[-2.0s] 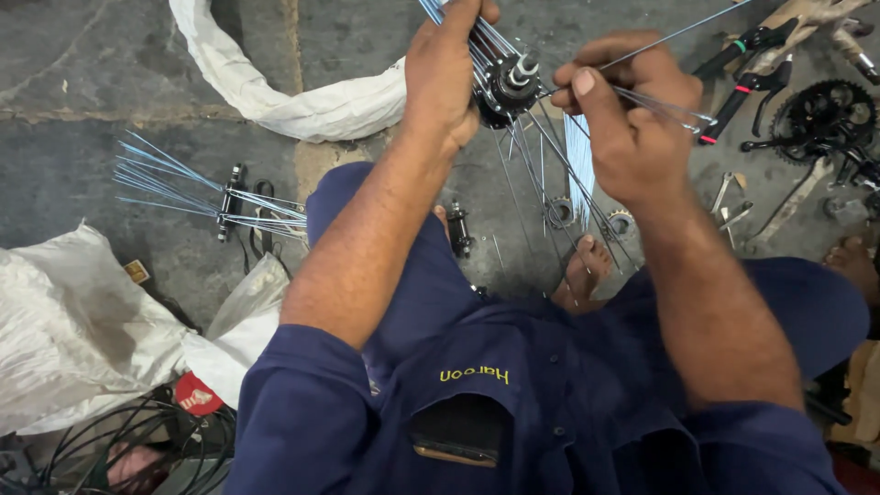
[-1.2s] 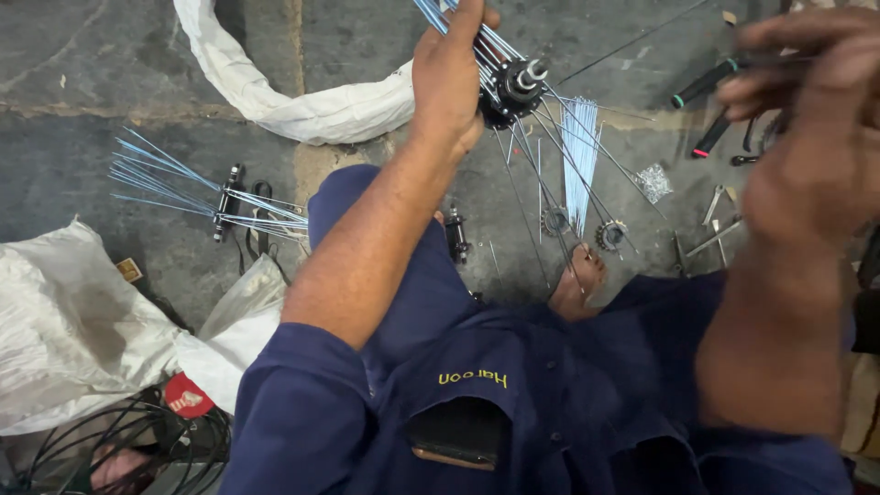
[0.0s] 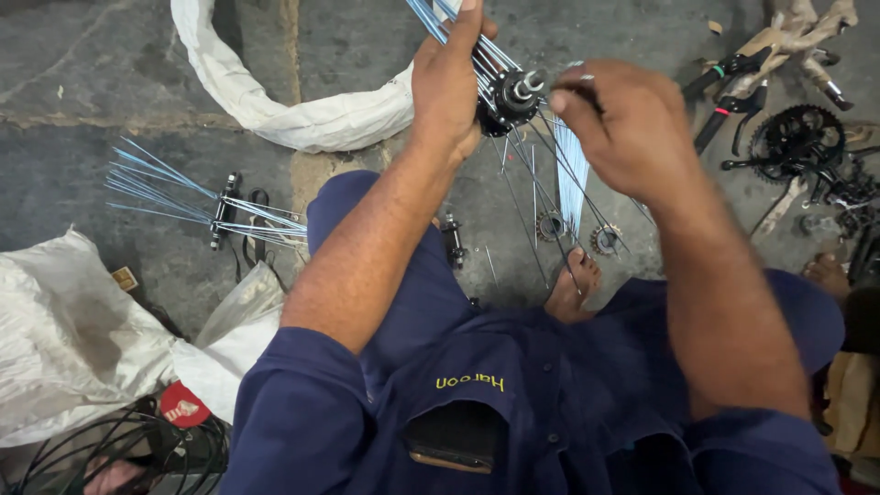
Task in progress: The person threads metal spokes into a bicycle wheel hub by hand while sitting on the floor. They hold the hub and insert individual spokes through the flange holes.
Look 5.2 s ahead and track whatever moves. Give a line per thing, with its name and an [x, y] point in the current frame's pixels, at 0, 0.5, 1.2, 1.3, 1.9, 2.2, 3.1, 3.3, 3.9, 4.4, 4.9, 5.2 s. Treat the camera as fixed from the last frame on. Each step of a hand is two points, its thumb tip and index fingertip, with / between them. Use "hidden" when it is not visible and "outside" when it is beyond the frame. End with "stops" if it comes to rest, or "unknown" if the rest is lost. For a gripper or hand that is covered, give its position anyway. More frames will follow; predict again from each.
black wheel hub with spokes: [507, 99] [506, 96] [507, 97] [507, 97] [506, 94] [505, 93] [511, 96] [513, 96] [512, 101] [515, 109] [499, 95] [502, 78]
small bunch of metal spokes: [580, 85] [654, 72] [729, 69] [724, 70] [727, 85] [733, 90] [619, 88] [767, 56] [678, 56] [607, 76] hidden hidden
left hand: [468, 3]/[485, 32] [466, 4]/[485, 33] [464, 9]/[483, 35] [464, 7]/[484, 35] [462, 8]/[482, 31] [459, 7]/[479, 30] [465, 7]/[487, 33] [471, 6]/[488, 32] [465, 9]/[486, 37] [476, 19]/[490, 46] [440, 13]/[456, 38] [429, 5]/[444, 25]
right hand: [562, 99]/[565, 91] [632, 79]/[630, 46] [771, 45]/[755, 29] [770, 44]/[752, 32] [747, 67]/[732, 58] [748, 85]/[739, 66] [608, 107]/[603, 91] [736, 45]/[710, 53] [718, 38]/[692, 32] [585, 83]/[591, 48] [619, 151]/[614, 146] [569, 178]/[578, 177]

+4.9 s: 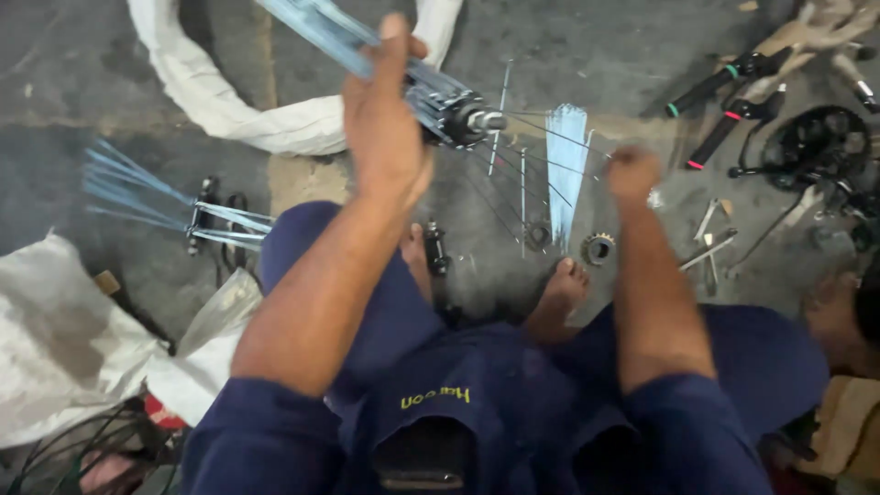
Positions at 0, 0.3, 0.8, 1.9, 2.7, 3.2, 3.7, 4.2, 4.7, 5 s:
black wheel hub with spokes: [457, 118] [458, 101] [463, 102] [480, 114] stops
small bunch of metal spokes: hidden hidden [598, 163] [668, 161] [615, 138] [585, 159] [688, 195] [669, 211] [670, 214] [660, 237]
left hand: [385, 31]/[409, 56] [371, 24]/[392, 44] [384, 25]/[409, 47] [404, 48]/[430, 52] [403, 45]/[434, 56] [404, 50]/[430, 58] [400, 51]/[427, 56] [401, 49]/[426, 58] [402, 51]/[425, 55] [402, 50]/[424, 51]
right hand: [617, 153]/[612, 147] [567, 177]/[576, 176] [593, 170]/[599, 161] [668, 161]/[638, 154] [577, 130]/[562, 134] [560, 153]/[553, 146] [683, 188]/[649, 170] [647, 204]/[622, 182] [657, 202]/[629, 188] [642, 224]/[618, 203]

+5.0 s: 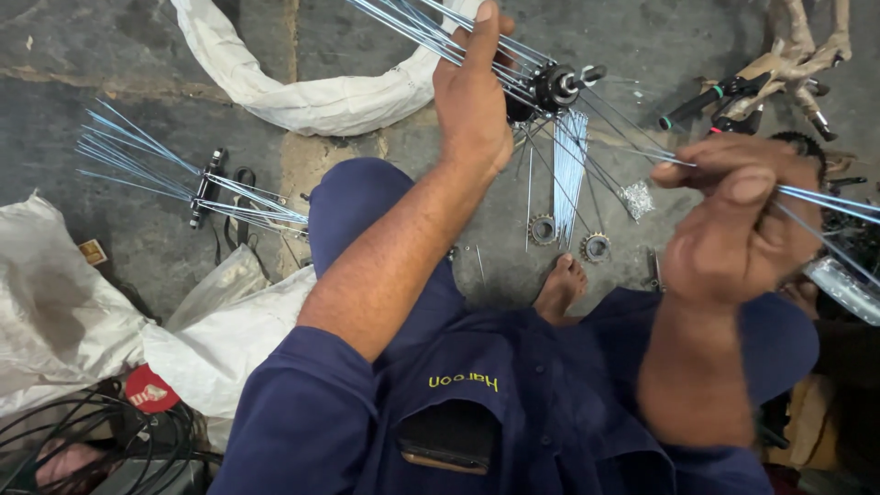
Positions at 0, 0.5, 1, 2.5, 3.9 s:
small bunch of metal spokes: [763, 186] [680, 146] [678, 123] [680, 152] [719, 185]
right hand: [752, 171]/[714, 159] [658, 132]/[628, 135] [641, 114]/[622, 122] [653, 136]/[650, 106] [698, 153]/[712, 119]

